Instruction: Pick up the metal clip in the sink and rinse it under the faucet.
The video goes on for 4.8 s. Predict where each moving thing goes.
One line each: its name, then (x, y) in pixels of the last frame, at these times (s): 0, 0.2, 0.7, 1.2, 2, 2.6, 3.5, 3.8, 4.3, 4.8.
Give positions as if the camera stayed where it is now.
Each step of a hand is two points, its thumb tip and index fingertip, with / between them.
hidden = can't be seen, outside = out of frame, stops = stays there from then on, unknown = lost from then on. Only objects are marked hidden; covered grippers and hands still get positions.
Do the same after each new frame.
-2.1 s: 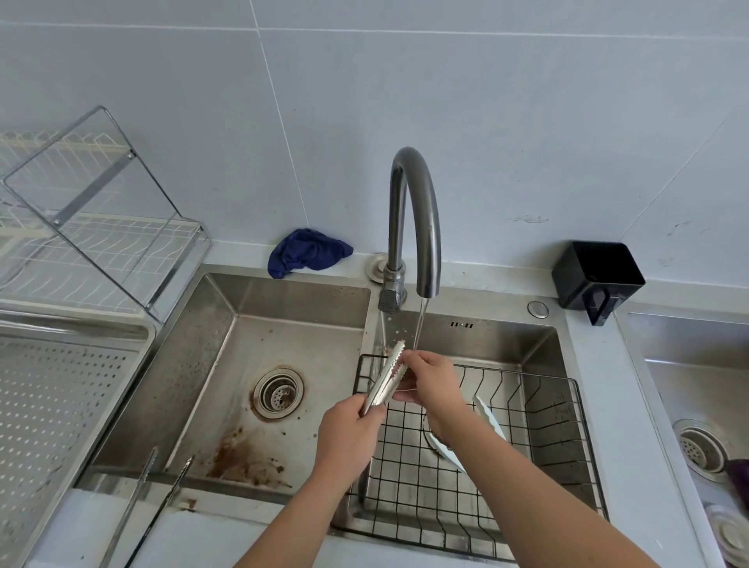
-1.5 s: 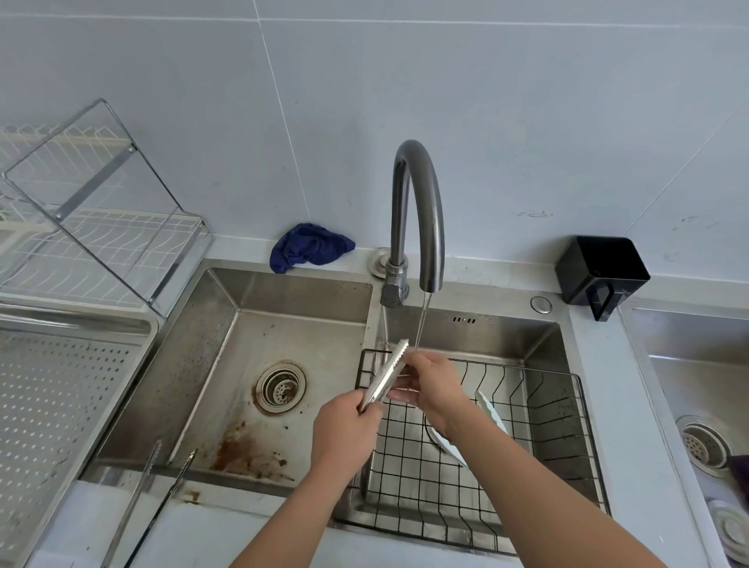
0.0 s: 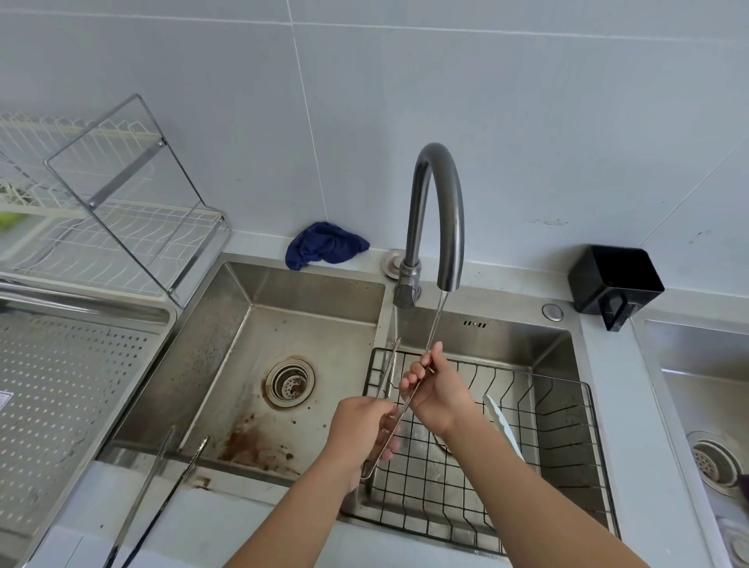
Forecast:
steel serrated tongs: (392, 410) (391, 400) (397, 374) (403, 390) (396, 381) (410, 399) (392, 396) (397, 381) (389, 382) (396, 398)
left hand: (391, 408)/(399, 418) (387, 387)/(399, 397) (403, 394)/(405, 391) (409, 397)/(415, 393) (397, 388)/(408, 387) (407, 403)/(431, 413) (408, 407)/(404, 421) (402, 399)/(412, 396) (388, 381)/(396, 394) (402, 386)/(415, 404)
right hand: (432, 342)/(422, 362) (411, 348)/(398, 348) (419, 350)/(407, 346) (421, 336)/(423, 347) (418, 345)/(412, 354) (424, 341)/(412, 341) (417, 346)/(407, 350) (422, 342)/(413, 355) (419, 340)/(408, 338) (422, 338)/(418, 338)

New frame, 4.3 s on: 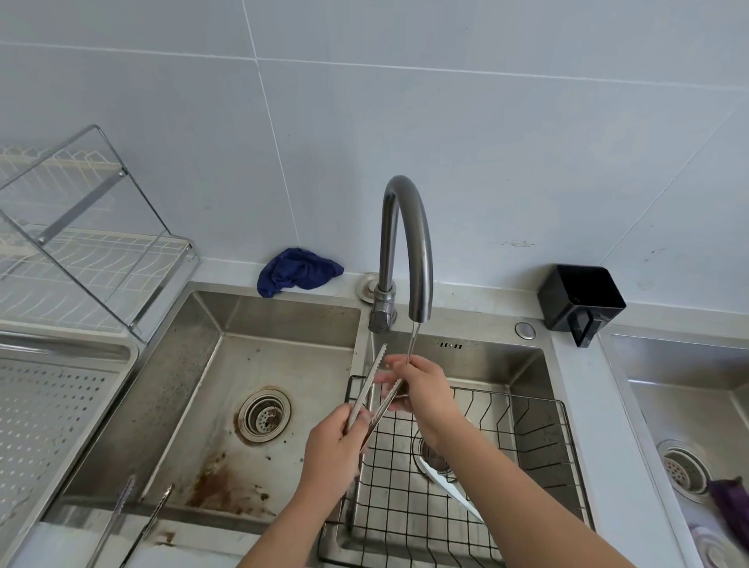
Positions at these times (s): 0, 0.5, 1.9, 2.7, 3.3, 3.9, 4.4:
steel serrated tongs: (366, 412) (373, 430) (365, 406) (360, 426) (358, 421) (350, 422) (359, 414)
left hand: (364, 411)/(373, 425) (379, 417)/(392, 435) (359, 431)/(356, 426) (341, 459)/(341, 445) (340, 452)/(339, 437) (343, 429)/(338, 448) (347, 428)/(346, 435)
right hand: (395, 367)/(384, 365) (398, 366)/(394, 366) (397, 371)/(387, 376) (416, 405)/(390, 406) (403, 394)/(389, 388) (401, 399)/(389, 395) (402, 387)/(391, 392)

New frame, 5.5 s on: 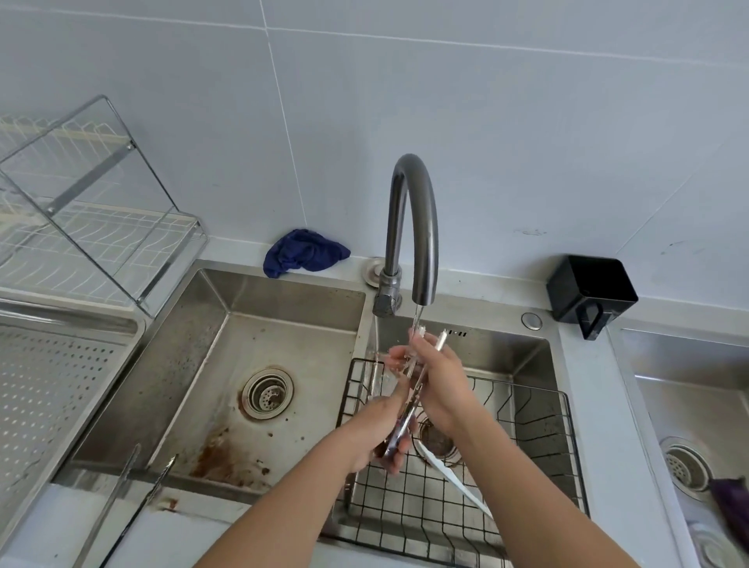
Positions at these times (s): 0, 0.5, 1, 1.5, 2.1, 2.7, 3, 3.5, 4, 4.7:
steel serrated tongs: (411, 395) (406, 362) (408, 360) (392, 376) (460, 427) (487, 504) stops
steel serrated tongs: (122, 513) (122, 513) (122, 513) (122, 513) (122, 513) (122, 513) (122, 513) (122, 513) (136, 499) (311, 448)
left hand: (406, 372)/(414, 427) (398, 350)/(414, 377) (393, 340)/(409, 383) (379, 367)/(404, 401) (377, 447)/(370, 401) (370, 462)/(364, 419) (325, 465)/(314, 426) (173, 513)/(142, 483) (147, 515)/(118, 491) (310, 430)/(329, 424)
right hand: (406, 335)/(402, 339) (382, 324)/(383, 318) (397, 312)/(401, 319) (378, 335)/(398, 337) (438, 436)/(458, 413) (419, 479)/(428, 457) (400, 480)/(407, 462) (387, 483)/(392, 467) (390, 483)/(393, 463) (389, 479)/(393, 461)

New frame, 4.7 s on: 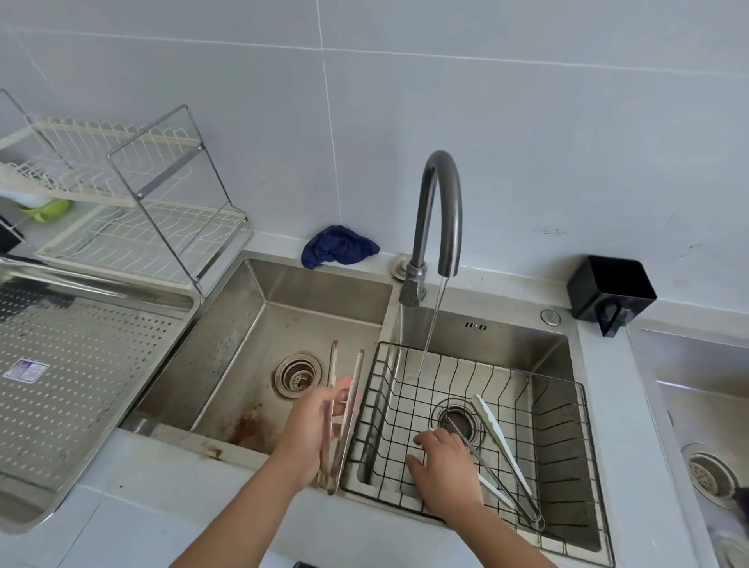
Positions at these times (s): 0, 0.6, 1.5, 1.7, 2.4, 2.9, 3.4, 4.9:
steel serrated tongs: (338, 419) (381, 408) (388, 394) (388, 393) (398, 403) (397, 402) (404, 397) (401, 380)
left hand: (341, 392)/(358, 390) (400, 398)/(408, 395) (401, 384)/(410, 386) (399, 382)/(408, 382) (410, 379)/(417, 385) (397, 369)/(410, 386) (412, 355)/(419, 382) (409, 366)/(407, 366)
right hand: (409, 450)/(413, 436) (412, 360)/(405, 374) (424, 348)/(412, 354) (420, 347)/(412, 356) (433, 343)/(420, 356) (436, 318)/(425, 341) (433, 314)/(419, 340) (431, 343)/(423, 341)

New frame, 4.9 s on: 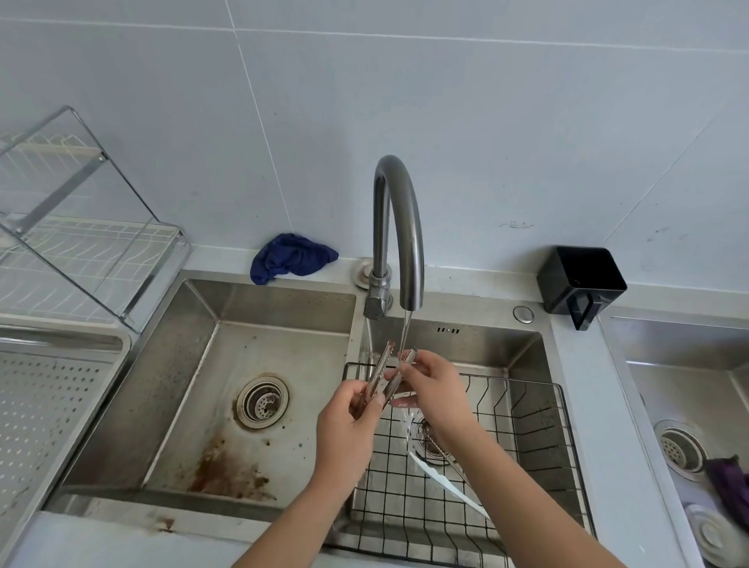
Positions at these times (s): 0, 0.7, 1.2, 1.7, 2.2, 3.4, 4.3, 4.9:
steel serrated tongs: (374, 398) (370, 404) (362, 405) (389, 410) (379, 417) (368, 426) (364, 398) (371, 382)
left hand: (379, 396)/(378, 398) (374, 393)/(376, 390) (373, 406)/(370, 396) (392, 384)/(411, 394) (376, 405)/(401, 407) (393, 424)/(396, 430) (373, 399)/(385, 399) (384, 387)/(383, 385)
right hand: (402, 366)/(393, 365) (396, 365)/(392, 364) (392, 349)/(380, 368) (419, 346)/(403, 362) (389, 361)/(379, 363) (397, 367)/(379, 365) (402, 353)/(392, 357) (408, 343)/(402, 338)

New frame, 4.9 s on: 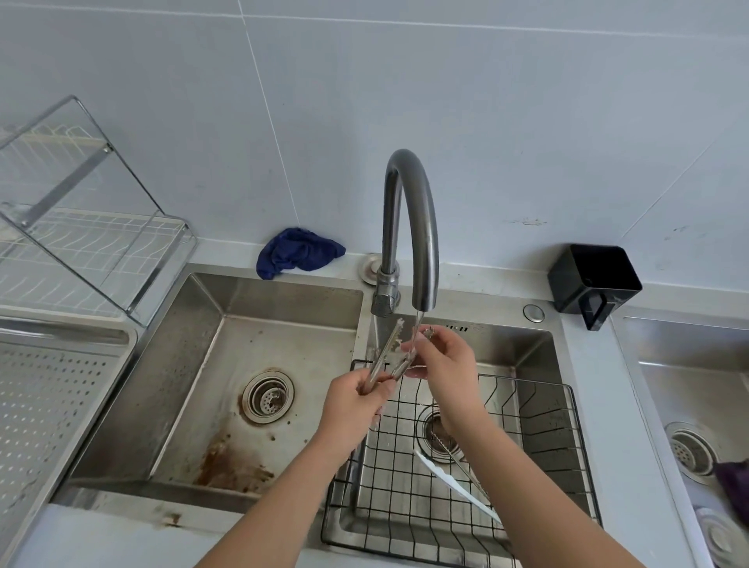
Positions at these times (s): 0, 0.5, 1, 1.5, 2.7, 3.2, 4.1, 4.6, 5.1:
steel serrated tongs: (378, 381) (379, 374) (401, 364) (389, 386) (391, 385) (406, 382) (425, 392) (447, 396) (429, 403)
left hand: (391, 386)/(391, 384) (381, 379)/(387, 379) (411, 375)/(415, 371) (380, 378)/(398, 407) (403, 381)/(409, 396) (406, 374)/(413, 397) (401, 356)/(401, 333) (413, 341)/(431, 349) (396, 367)/(402, 351)
right hand: (417, 342)/(410, 337) (405, 343)/(403, 341) (419, 334)/(417, 330) (405, 317)/(389, 338) (390, 342)/(404, 367) (412, 368)/(409, 377) (418, 368)/(415, 373) (438, 376)/(438, 374) (419, 382)/(419, 380)

